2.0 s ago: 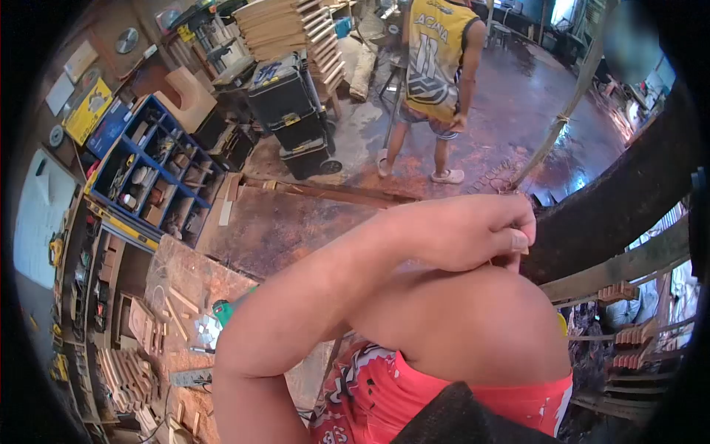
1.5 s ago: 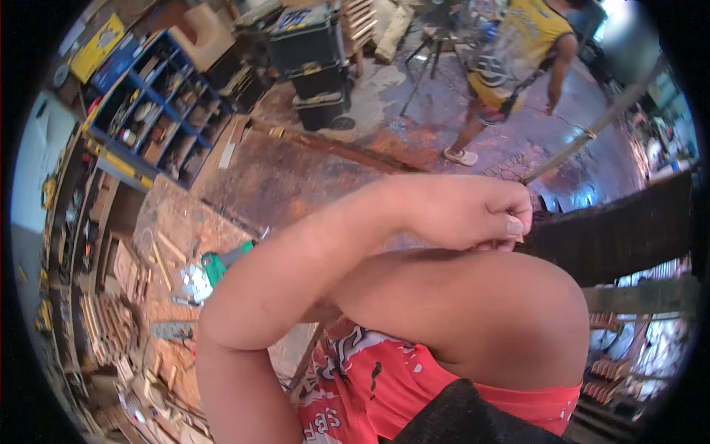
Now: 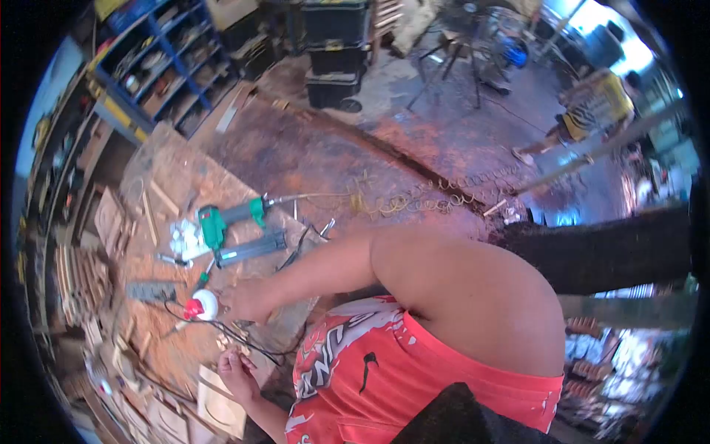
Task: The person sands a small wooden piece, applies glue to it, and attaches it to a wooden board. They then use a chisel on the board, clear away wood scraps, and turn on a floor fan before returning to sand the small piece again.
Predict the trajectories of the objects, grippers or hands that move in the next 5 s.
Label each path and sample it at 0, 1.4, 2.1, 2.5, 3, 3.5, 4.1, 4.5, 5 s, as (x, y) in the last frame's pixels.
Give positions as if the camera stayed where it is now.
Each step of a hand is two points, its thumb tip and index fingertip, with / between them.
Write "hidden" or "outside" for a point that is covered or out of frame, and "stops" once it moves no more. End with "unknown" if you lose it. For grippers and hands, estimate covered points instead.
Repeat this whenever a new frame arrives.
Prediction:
glue bottle with red cap: (204, 305) (304, 285) hidden hidden hidden hidden hidden hidden hidden
large metal floor fan: (472, 20) (472, 20) (472, 20) (472, 20) (474, 9) (491, 7) outside stops
left hand: (230, 348)/(236, 349) (451, 176)/(449, 180) (416, 111)/(415, 114) (416, 108)/(416, 113) (443, 74)/(444, 77) (443, 75)/(442, 79) (414, 51)/(412, 53) (425, 51)/(423, 51) (447, 54)/(445, 54)
right hand: (262, 323)/(229, 319) (507, 211)/(512, 194) (535, 127)/(533, 133) (520, 45)/(519, 51) (493, 11)/(492, 16) (492, 12)/(490, 13) (512, 107)/(513, 116) (502, 108)/(502, 118) (478, 135)/(473, 143)

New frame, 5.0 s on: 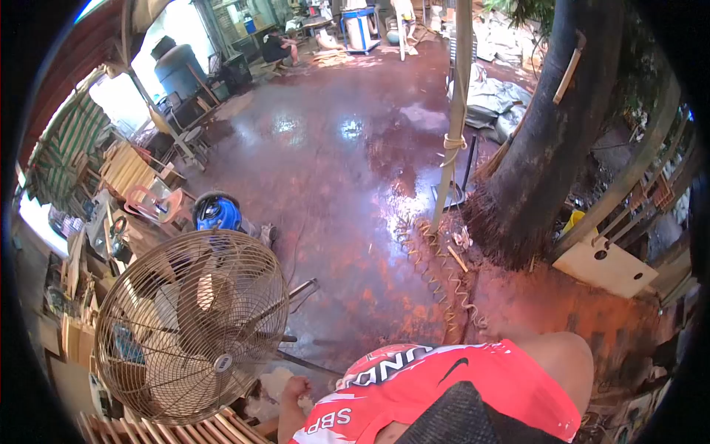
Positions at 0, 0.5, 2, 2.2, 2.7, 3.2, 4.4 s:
large metal floor fan: (193, 326) (193, 326) (199, 301) (199, 299) (199, 299) (192, 336) (192, 336)
left hand: (308, 379)/(310, 382) (327, 375)/(329, 380) (258, 362)/(257, 364) (256, 363)/(254, 364) (280, 364)/(279, 365) (293, 384)/(293, 386) (286, 423)/(290, 424)
right hand: (471, 329)/(477, 332) (450, 299)/(457, 301) (448, 324)/(453, 325) (442, 319)/(445, 322) (446, 420)/(398, 414) outside (349, 363)/(350, 358)

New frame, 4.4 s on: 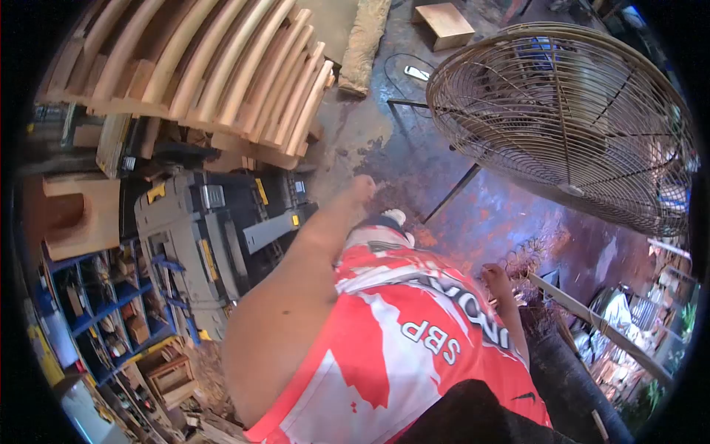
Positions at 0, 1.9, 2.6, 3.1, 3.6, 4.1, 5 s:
left hand: (373, 185)/(373, 189) (434, 45)/(426, 51) (397, 91)/(398, 87) (439, 180)/(437, 174) (512, 325)/(512, 320) (481, 428)/(480, 427) outside

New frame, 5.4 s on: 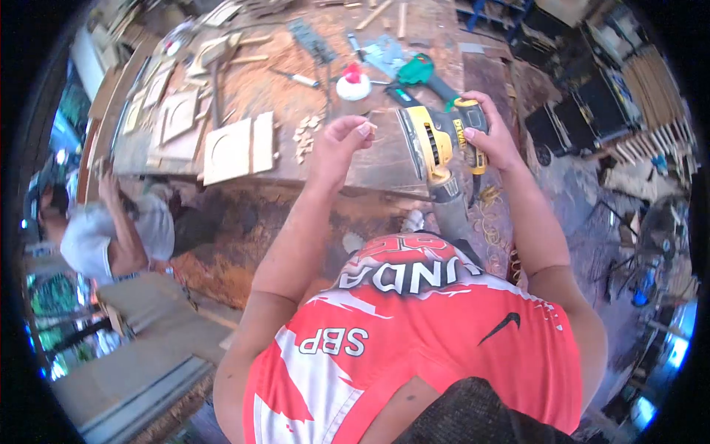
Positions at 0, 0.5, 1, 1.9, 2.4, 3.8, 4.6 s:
yellow and black orbital sander: (444, 141) (497, 119) (496, 111) (501, 112) (505, 113) (498, 108) (500, 108)
small wooden piece: (372, 127) (480, 81) (480, 68) (479, 82) (484, 85) (472, 73) (470, 74)
left hand: (365, 125)/(365, 120) (478, 75)/(474, 73) (478, 65)/(475, 62) (476, 79)/(474, 75) (481, 82)/(478, 77) (469, 68)/(466, 65) (467, 70)/(465, 66)
right hand: (464, 128)/(462, 94) (531, 112)/(532, 87) (525, 103)/(524, 78) (531, 106)/(531, 81) (534, 108)/(534, 82) (528, 104)/(530, 77) (526, 105)/(531, 78)

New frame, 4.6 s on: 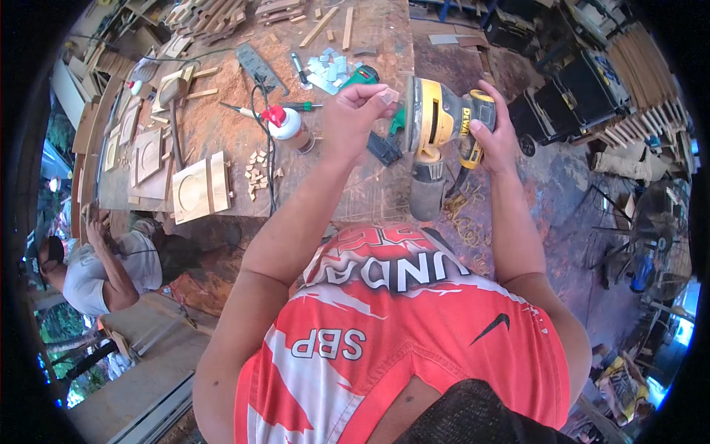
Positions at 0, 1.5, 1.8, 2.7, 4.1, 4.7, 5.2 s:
small wooden piece: (393, 95) (394, 116) (392, 114) (394, 116) (375, 107) (383, 111) (370, 92)
left hand: (387, 92)/(387, 86) (387, 111)/(385, 104) (388, 112)/(386, 105) (386, 114)/(384, 107) (367, 106)/(368, 98) (376, 109)/(376, 101) (362, 89)/(360, 83)
right hand: (472, 120)/(480, 82) (468, 127)/(476, 84) (469, 126)/(478, 81) (469, 117)/(477, 71) (471, 119)/(480, 73) (470, 115)/(484, 70) (465, 138)/(480, 81)

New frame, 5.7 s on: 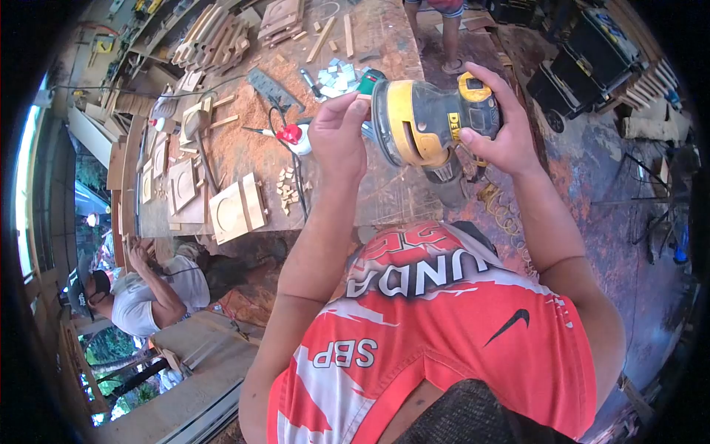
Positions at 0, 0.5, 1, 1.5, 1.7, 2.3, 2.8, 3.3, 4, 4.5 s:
yellow and black orbital sander: (434, 121) (436, 125) (437, 120) (416, 128) (417, 126) (416, 131) (409, 129) (360, 181) (343, 193) (343, 191)
small wooden piece: (364, 98) (349, 104) (336, 116) (353, 119) (355, 124) (347, 124) (333, 148) (245, 227) (250, 219) hidden
left hand: (360, 100)/(357, 92) (343, 105)/(341, 97) (336, 116)/(337, 105) (345, 123)/(345, 115) (346, 128)/(347, 119) (340, 128)/(343, 121) (330, 158)/(331, 150) (243, 226)/(242, 224) (247, 218)/(246, 215) (243, 219)/(243, 215)
right hand: (465, 131)/(468, 66) (465, 132)/(467, 70) (467, 127)/(469, 63) (446, 134)/(444, 69) (446, 133)/(445, 66) (439, 138)/(444, 71) (436, 133)/(435, 78) (373, 177)/(353, 131) (352, 190)/(331, 154) (351, 186)/(325, 154)

